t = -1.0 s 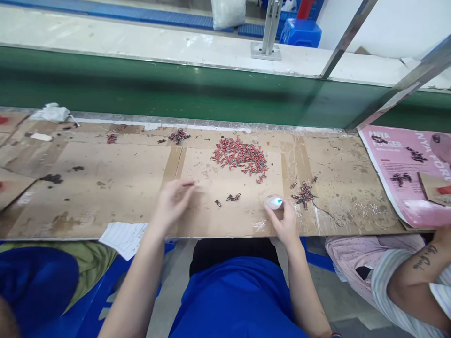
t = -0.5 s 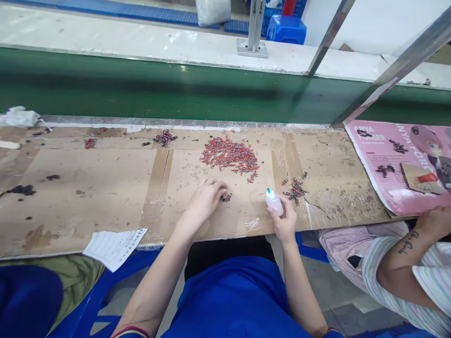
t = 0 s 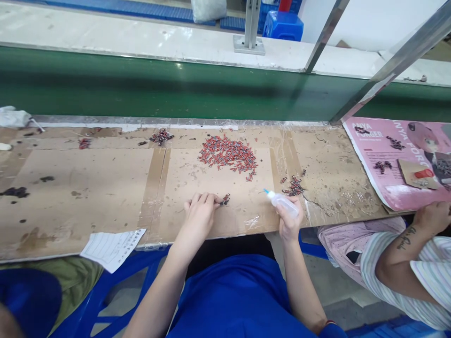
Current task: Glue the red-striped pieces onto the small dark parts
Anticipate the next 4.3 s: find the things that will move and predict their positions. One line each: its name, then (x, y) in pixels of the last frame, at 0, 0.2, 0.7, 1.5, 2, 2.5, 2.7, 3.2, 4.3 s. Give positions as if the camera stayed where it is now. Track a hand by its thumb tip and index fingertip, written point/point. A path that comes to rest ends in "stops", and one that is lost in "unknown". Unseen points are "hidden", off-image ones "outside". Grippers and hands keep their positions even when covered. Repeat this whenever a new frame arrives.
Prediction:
glue bottle with blue nozzle: (283, 204) (272, 204) (260, 207) (252, 206) (250, 205) (251, 205) (250, 205) (253, 204) (234, 193)
small dark part: (217, 205) (227, 215) (227, 212) (226, 209) (226, 209) (227, 209) (227, 209) (227, 209) (213, 217)
left hand: (215, 203)/(219, 206) (222, 215)/(226, 218) (221, 214)/(230, 215) (222, 211)/(224, 206) (222, 209)/(225, 210) (222, 209)/(224, 210) (222, 209)/(224, 210) (222, 210)/(224, 209) (210, 219)/(216, 217)
right hand: (274, 204)/(282, 201) (273, 201)/(269, 202) (258, 202)/(257, 209) (249, 202)/(249, 206) (246, 202)/(247, 207) (249, 201)/(250, 207) (247, 202)/(247, 206) (252, 200)/(251, 206) (247, 181)/(244, 181)

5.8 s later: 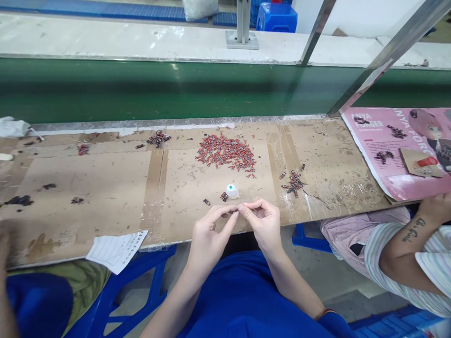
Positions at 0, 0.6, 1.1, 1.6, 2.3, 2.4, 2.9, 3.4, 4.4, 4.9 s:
glue bottle with blue nozzle: (232, 191) (232, 191) (232, 191) (232, 191) (237, 190) (252, 191) (303, 196) (273, 197) (249, 193) (251, 193)
small dark part: (236, 209) (237, 212) (237, 214) (277, 189) hidden hidden hidden hidden hidden hidden
small dark part: (224, 196) (224, 196) (224, 196) (224, 196) (226, 195) (226, 195) (240, 173) (226, 198) stops
red-striped piece: (240, 207) (242, 210) (242, 214) (280, 190) hidden hidden hidden hidden hidden hidden
left hand: (237, 214)/(240, 210) (238, 214)/(242, 211) (241, 216)/(242, 215) (226, 208)/(217, 193) (220, 194)/(223, 196) (223, 191)/(225, 194) (240, 176)/(246, 174) (222, 197)/(230, 200) (224, 200)/(227, 193) (225, 200)/(227, 194)
right hand: (236, 206)/(243, 210) (245, 215)/(237, 209) (243, 215)/(242, 208) (280, 192)/(276, 190) (231, 197)/(235, 186) (245, 197)/(249, 188) (292, 201)/(295, 192) (272, 194)/(269, 197) (245, 191)/(247, 195) (248, 190)/(249, 194)

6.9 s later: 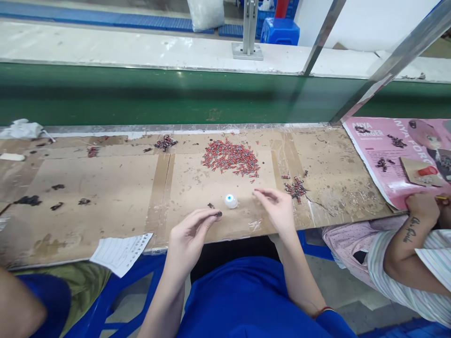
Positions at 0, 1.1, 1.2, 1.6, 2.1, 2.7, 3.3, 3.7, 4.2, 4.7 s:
glue bottle with blue nozzle: (230, 201) (230, 201) (230, 201) (230, 201) (230, 201) (230, 201) (230, 201) (230, 201) (230, 201) (242, 199)
small dark part: (218, 214) (232, 225) (232, 225) (231, 227) (231, 227) (233, 227) (238, 224) (239, 225) (297, 179) hidden
small dark part: (211, 206) (211, 206) (211, 206) (211, 206) (211, 206) (211, 206) (211, 206) (211, 206) (211, 206) (222, 208)
red-striped piece: (254, 192) (235, 225) (235, 226) (235, 227) (235, 226) (237, 227) (243, 225) (243, 224) (295, 180) hidden
left hand: (215, 217)/(220, 214) (227, 230)/(238, 222) (227, 230)/(237, 222) (228, 231)/(235, 223) (231, 230)/(233, 221) (236, 230)/(234, 220) (237, 229)/(238, 222) (239, 229)/(241, 226) (201, 210)/(207, 208) (219, 209)/(225, 210)
right hand: (253, 193)/(251, 193) (235, 231)/(232, 234) (235, 231)/(232, 234) (235, 230)/(233, 231) (235, 231)/(231, 231) (236, 231)/(235, 230) (245, 226)/(240, 225) (242, 227)/(240, 228) (277, 190)/(287, 182) (234, 208)/(242, 199)

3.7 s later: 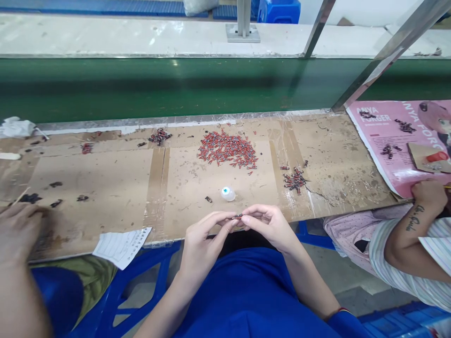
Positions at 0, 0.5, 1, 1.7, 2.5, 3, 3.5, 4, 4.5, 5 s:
glue bottle with blue nozzle: (228, 193) (228, 193) (239, 191) (248, 192) (245, 193) (246, 193) (245, 194) (245, 187) (236, 198) (236, 198)
small dark part: (236, 217) (297, 169) hidden hidden hidden hidden hidden hidden hidden hidden
small dark part: (209, 199) (209, 199) (220, 200) (223, 201) (223, 201) (224, 201) (224, 201) (219, 199) (208, 203) (218, 209)
red-striped piece: (240, 216) (294, 170) hidden hidden hidden hidden hidden hidden hidden hidden
left hand: (236, 221)/(239, 218) (199, 203)/(205, 201) (217, 201)/(224, 203) (221, 204)/(223, 199) (221, 203)/(222, 201) (222, 204)/(222, 202) (221, 204)/(222, 202) (216, 201)/(219, 197) (208, 205)/(209, 202) (220, 213)/(219, 208)
right hand: (239, 219)/(237, 220) (276, 181)/(287, 172) (232, 200)/(241, 191) (245, 191)/(250, 194) (242, 194)/(248, 196) (243, 194)/(250, 195) (242, 194)/(249, 196) (241, 196)/(253, 191) (257, 181)/(250, 169) (254, 176)/(251, 178)

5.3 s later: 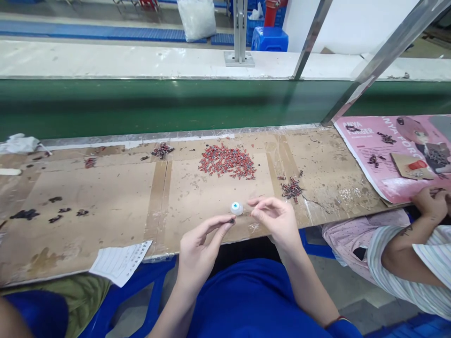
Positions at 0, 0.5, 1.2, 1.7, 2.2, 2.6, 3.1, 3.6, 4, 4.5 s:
small dark part: (232, 221) (239, 223) (240, 223) (240, 225) (263, 212) (296, 176) hidden hidden hidden hidden
small dark part: hidden hidden hidden hidden hidden hidden hidden hidden (49, 207) (126, 205)
red-striped piece: (250, 210) (242, 220) (243, 221) (246, 223) (268, 211) (294, 177) hidden hidden hidden hidden
heap of assembled dark parts: (291, 189) (291, 189) (291, 189) (291, 189) (291, 189) (291, 178) (296, 179) stops
left hand: (230, 223)/(231, 220) (238, 229)/(240, 225) (241, 227)/(243, 223) (244, 226)/(244, 226) (263, 236)/(257, 210) (201, 247)/(199, 228) (172, 237)/(170, 226) (150, 222)/(146, 217) (81, 200)/(69, 200) unknown
right hand: (247, 208)/(253, 211) (243, 219)/(248, 224) (245, 218)/(251, 225) (249, 224)/(243, 221) (269, 209)/(265, 209) (291, 176)/(289, 174) (237, 179)/(235, 161) (242, 196)/(238, 176) (246, 190)/(243, 171) (250, 191)/(247, 174)

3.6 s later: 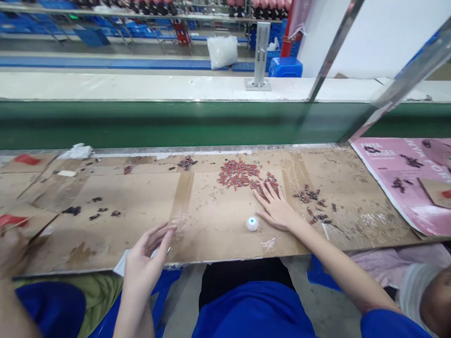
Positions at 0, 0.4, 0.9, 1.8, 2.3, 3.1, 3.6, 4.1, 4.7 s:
glue bottle with blue nozzle: (252, 223) (252, 223) (252, 223) (265, 221) (272, 218) (268, 216) (267, 216) (268, 216) (258, 201)
small dark part: hidden (93, 207) (151, 211) (240, 217) (243, 220) stops
bunch of red-striped pieces: (268, 184) (265, 180) (269, 184) (277, 190) stops
left hand: (172, 230)/(168, 224) (117, 202)/(108, 201) unknown
right hand: (256, 212)/(253, 192) (260, 207)/(258, 187) (264, 208)/(262, 190) (255, 229)/(258, 220) (265, 218)/(265, 217) (262, 215)/(262, 220) (262, 215)/(261, 218) (263, 215)/(262, 219) (250, 209)/(258, 199)

